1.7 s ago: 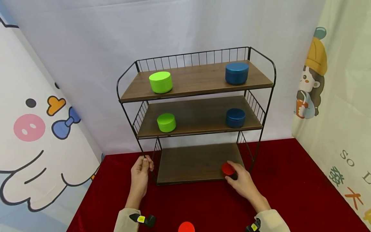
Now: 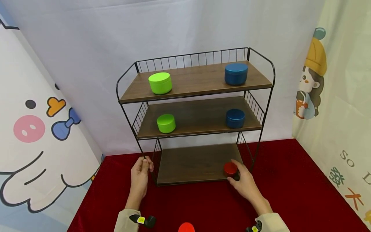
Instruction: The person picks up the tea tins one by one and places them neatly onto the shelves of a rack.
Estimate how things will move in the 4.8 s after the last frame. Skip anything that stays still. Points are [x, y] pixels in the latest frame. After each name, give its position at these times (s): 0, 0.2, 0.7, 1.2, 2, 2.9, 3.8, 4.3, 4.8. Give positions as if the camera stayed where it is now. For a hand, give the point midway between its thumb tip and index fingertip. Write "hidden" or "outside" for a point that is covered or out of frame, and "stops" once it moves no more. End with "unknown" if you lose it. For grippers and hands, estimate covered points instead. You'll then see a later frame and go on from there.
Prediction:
small red round tea tin: [186, 228] [186, 228] [186, 228] [186, 228] [186, 228] [180, 231] [181, 230] [181, 226] [183, 212]
right hand: [225, 165] [226, 167] [225, 172] [199, 200] [181, 226] [175, 227] [175, 224] [175, 220] [177, 207]

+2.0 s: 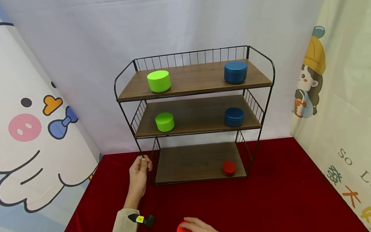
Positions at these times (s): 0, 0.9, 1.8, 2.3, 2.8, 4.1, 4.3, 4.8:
small red round tea tin: [183, 228] [179, 230] [180, 229] [180, 225] [182, 211] [179, 191] [177, 189] [174, 182]
right hand: [180, 225] [174, 226] [174, 222] [174, 219] [176, 206] [174, 186] [173, 185] [170, 179]

